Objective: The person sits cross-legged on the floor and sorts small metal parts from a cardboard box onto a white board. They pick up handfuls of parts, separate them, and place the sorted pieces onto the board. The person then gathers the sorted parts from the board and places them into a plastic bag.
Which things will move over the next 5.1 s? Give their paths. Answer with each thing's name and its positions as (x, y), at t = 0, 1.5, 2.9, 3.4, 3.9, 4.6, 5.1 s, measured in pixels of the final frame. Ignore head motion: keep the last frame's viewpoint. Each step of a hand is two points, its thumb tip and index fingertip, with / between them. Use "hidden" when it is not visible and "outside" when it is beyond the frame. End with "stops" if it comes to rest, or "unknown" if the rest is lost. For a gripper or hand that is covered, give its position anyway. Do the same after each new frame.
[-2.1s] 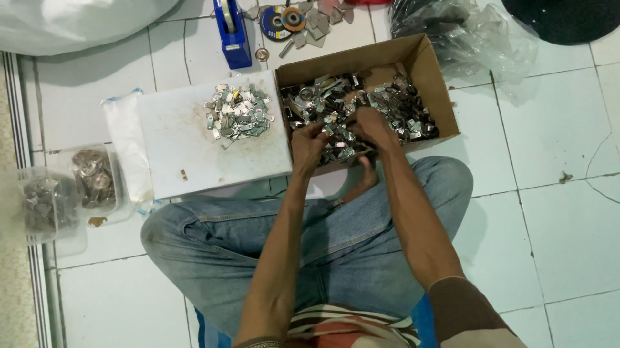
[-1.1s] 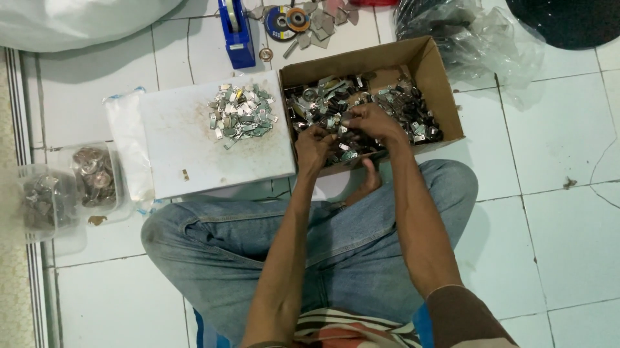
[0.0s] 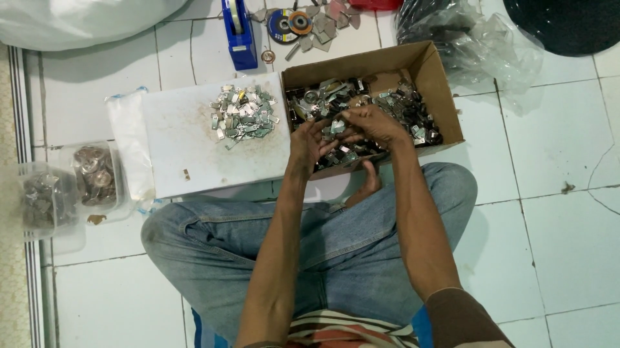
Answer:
handful of small metal parts: (322, 135) (323, 124) (336, 149) (337, 142) (340, 129) stops
left hand: (313, 115)/(330, 118) (329, 123)/(330, 112) (339, 149)/(339, 145) (339, 142)/(341, 138) (337, 129)/(338, 123) (332, 127)/(334, 123) (335, 125)/(333, 126)
right hand: (342, 115)/(337, 119) (387, 111)/(389, 115) (365, 114)/(367, 113) (357, 116)/(357, 116) (344, 126)/(344, 124) (346, 125)/(345, 122) (347, 140)/(349, 134)

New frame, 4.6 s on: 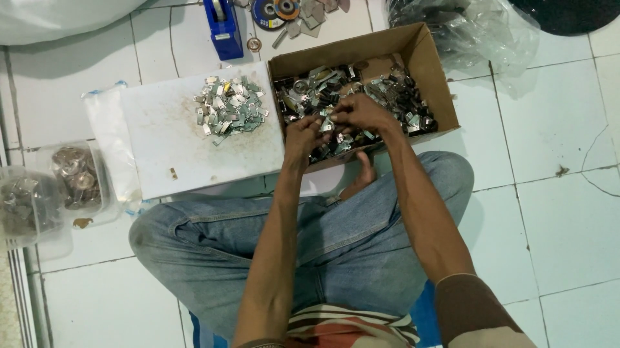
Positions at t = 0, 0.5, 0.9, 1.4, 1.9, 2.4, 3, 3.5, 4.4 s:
handful of small metal parts: (325, 123) (327, 123) (317, 126) (314, 133) (317, 135) (324, 126) (216, 103) hidden hidden
left hand: (319, 121)/(321, 116) (322, 119)/(320, 119) (312, 121)/(315, 120) (314, 135)/(319, 132) (314, 140)/(319, 134) (326, 125)/(319, 121) (203, 104)/(202, 93) (289, 111)/(294, 99) (315, 148)/(315, 152)
right hand: (333, 118)/(332, 115) (335, 133)/(337, 127) (339, 146)/(340, 134) (334, 141)/(331, 136) (324, 148)/(324, 140) (327, 124)/(324, 118) (232, 97)/(230, 89) (345, 108)/(342, 103) (326, 119)/(329, 110)

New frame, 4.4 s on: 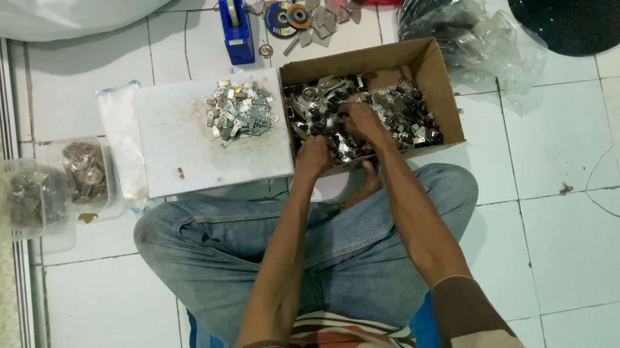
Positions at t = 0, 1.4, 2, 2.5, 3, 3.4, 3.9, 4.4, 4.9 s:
handful of small metal parts: (325, 143) (331, 136) (324, 127) (331, 126) (324, 125) (325, 126) (325, 132) (332, 126) (247, 108)
left hand: (326, 151)/(325, 155) (332, 141)/(338, 134) (329, 135)/(329, 132) (322, 124)/(328, 125) (334, 128)/(333, 127) (335, 128)/(332, 125) (331, 130)/(330, 127) (335, 123)/(333, 119) (241, 105)/(241, 97)
right hand: (339, 123)/(341, 114) (335, 134)/(341, 134) (348, 133)/(349, 130) (337, 128)/(337, 121) (361, 126)/(364, 118) (360, 129)/(374, 133) (355, 128)/(358, 118) (354, 100)/(354, 97) (256, 108)/(250, 100)

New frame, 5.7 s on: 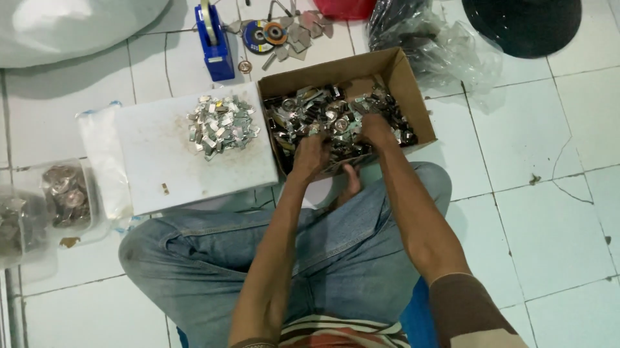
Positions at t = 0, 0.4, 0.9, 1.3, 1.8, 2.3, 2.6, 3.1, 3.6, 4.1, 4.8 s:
handful of small metal parts: hidden (324, 153) (325, 155) (323, 155) (302, 140) (306, 145) (314, 135) (304, 136) (300, 135) (305, 139) (301, 130)
left hand: (324, 152)/(327, 144) (326, 160)/(330, 149) (326, 166)/(332, 158) (326, 167)/(333, 164) (307, 146)/(304, 147) (307, 147)/(308, 146) (310, 133)/(311, 132) (303, 132)/(303, 131) (302, 133)/(303, 131) (307, 136)/(308, 131) (305, 131)/(304, 125)
right hand: (359, 134)/(364, 133) (342, 133)/(348, 132) (339, 111)/(343, 113) (354, 121)/(355, 118) (331, 135)/(336, 123) (323, 157)/(325, 152) (326, 134)/(318, 127) (319, 158)/(319, 142) (321, 140)/(325, 134) (328, 145)/(328, 142) (320, 123)/(323, 111)

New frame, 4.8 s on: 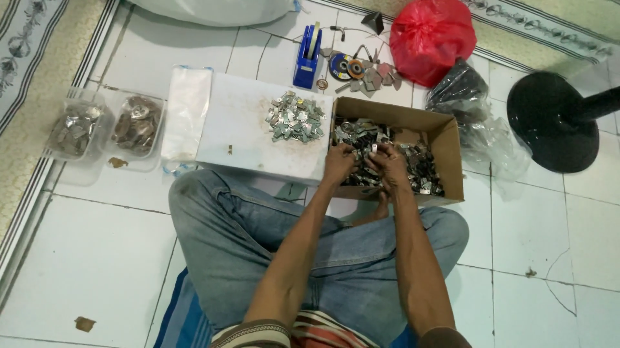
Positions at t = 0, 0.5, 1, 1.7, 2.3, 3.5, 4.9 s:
handful of small metal parts: (353, 152) (360, 150) (299, 119) hidden hidden hidden hidden
handful of small metal parts: hidden hidden hidden (349, 158) (345, 165) (351, 146) (362, 158)
left hand: (357, 153)/(356, 149) (357, 152)/(355, 149) (296, 125)/(297, 115) (348, 165)/(353, 160) (342, 172)/(341, 177) (360, 150)/(355, 148) (365, 155)/(360, 154)
right hand: (370, 152)/(375, 145) (366, 148)/(368, 145) (313, 116)/(313, 111) (380, 168)/(380, 166) (388, 172)/(389, 178) (355, 161)/(349, 156) (376, 148)/(376, 143)

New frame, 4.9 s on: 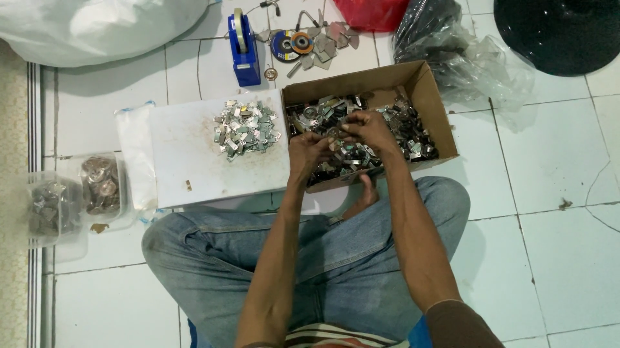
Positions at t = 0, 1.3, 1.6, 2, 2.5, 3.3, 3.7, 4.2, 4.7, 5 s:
handful of small metal parts: (331, 142) (238, 136) hidden hidden hidden hidden hidden hidden hidden hidden
left hand: (333, 138)/(329, 138) (239, 133)/(236, 130) (277, 130)/(276, 130) (309, 132)/(313, 128) (318, 130)/(317, 129) (304, 117)/(303, 117) (307, 117)/(306, 117) (308, 121)/(308, 120) stops
right hand: (343, 126)/(343, 120) (274, 114)/(271, 109) (321, 152)/(326, 143) (326, 134)/(325, 133) (339, 138)/(338, 136) (327, 145)/(322, 137) (339, 121)/(342, 119) (329, 141)/(329, 130) (325, 143)/(325, 141) (319, 149)/(319, 145)

